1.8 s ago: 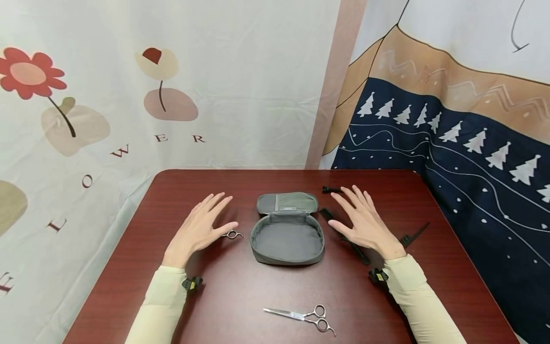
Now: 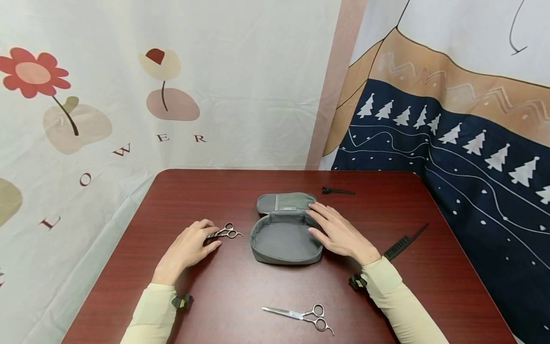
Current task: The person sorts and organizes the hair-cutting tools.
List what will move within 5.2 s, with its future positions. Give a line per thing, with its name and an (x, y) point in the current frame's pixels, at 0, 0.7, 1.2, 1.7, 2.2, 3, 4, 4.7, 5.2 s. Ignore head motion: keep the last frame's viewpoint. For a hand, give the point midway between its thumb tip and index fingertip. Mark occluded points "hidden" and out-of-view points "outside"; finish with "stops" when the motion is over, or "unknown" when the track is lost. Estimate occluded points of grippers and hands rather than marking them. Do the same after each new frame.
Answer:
silver hair-cutting scissors: (216, 234) (216, 235) (217, 235) (217, 236) (213, 233) (230, 209) (272, 192) (285, 184) (281, 181)
left hand: (212, 238) (208, 237) (208, 237) (207, 238) (204, 235) (221, 212) (262, 194) (274, 191) (274, 188)

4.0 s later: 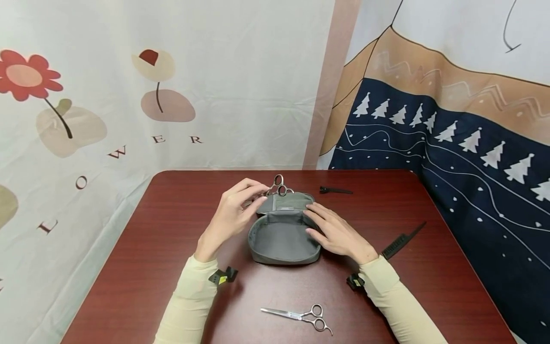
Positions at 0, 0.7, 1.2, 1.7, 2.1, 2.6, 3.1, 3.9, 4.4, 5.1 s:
silver hair-cutting scissors: (267, 193) (280, 186) (275, 183) (272, 183) (268, 182) (267, 183) (270, 185) (288, 191) (290, 192) (294, 194)
left hand: (259, 195) (271, 192) (271, 188) (269, 186) (265, 184) (263, 184) (267, 185) (285, 193) (287, 193) (292, 196)

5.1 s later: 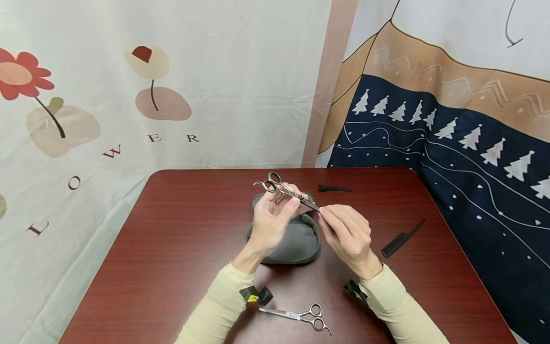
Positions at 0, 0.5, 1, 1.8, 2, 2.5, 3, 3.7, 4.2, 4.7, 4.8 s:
silver hair-cutting scissors: (292, 194) (294, 195) (295, 195) (301, 187) (302, 185) (302, 184) (299, 191) (296, 195) (295, 202) (296, 207) (296, 207)
left hand: (290, 196) (290, 196) (292, 194) (267, 179) (259, 177) (258, 178) (266, 185) (272, 190) (276, 198) (274, 202) (274, 204)
right hand: (313, 212) (316, 210) (319, 210) (323, 204) (322, 204) (321, 206) (319, 209) (316, 212) (313, 215) stops

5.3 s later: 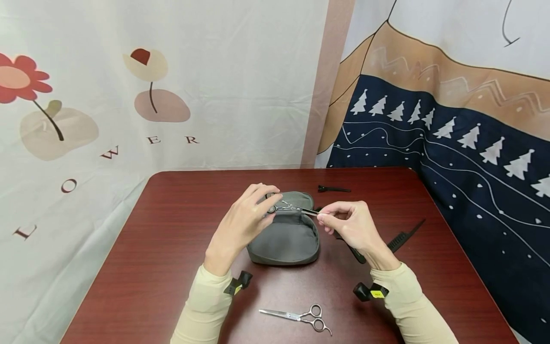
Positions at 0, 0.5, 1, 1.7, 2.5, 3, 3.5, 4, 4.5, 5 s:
silver hair-cutting scissors: (295, 208) (295, 209) (294, 209) (285, 200) (267, 196) (259, 195) (255, 197) (250, 198) (246, 198) (244, 198)
left hand: (270, 206) (271, 209) (270, 210) (259, 204) (244, 206) (238, 204) (236, 204) (231, 205) (226, 204) (226, 204)
right hand: (311, 218) (311, 219) (311, 217) (314, 203) (306, 213) (302, 220) (301, 223) stops

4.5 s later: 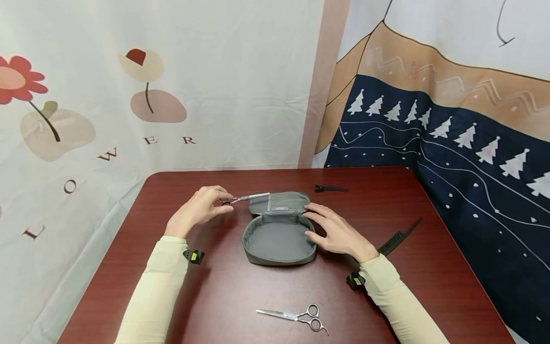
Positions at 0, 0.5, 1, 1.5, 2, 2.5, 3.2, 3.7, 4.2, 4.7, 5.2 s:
silver hair-cutting scissors: (243, 198) (241, 198) (241, 199) (243, 199) (248, 196) (256, 197) (262, 197) (265, 197) (268, 197) stops
left hand: (224, 205) (223, 204) (224, 203) (226, 202) (233, 199) (240, 199) (247, 199) (252, 199) (257, 199) stops

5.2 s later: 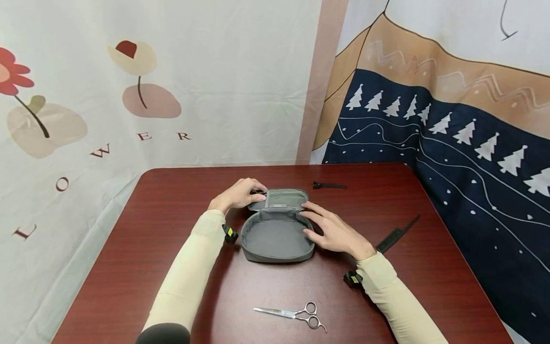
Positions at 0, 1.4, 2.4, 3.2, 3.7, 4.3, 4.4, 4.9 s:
left hand: (258, 195) (260, 194) (252, 188) (250, 226) (251, 236) stops

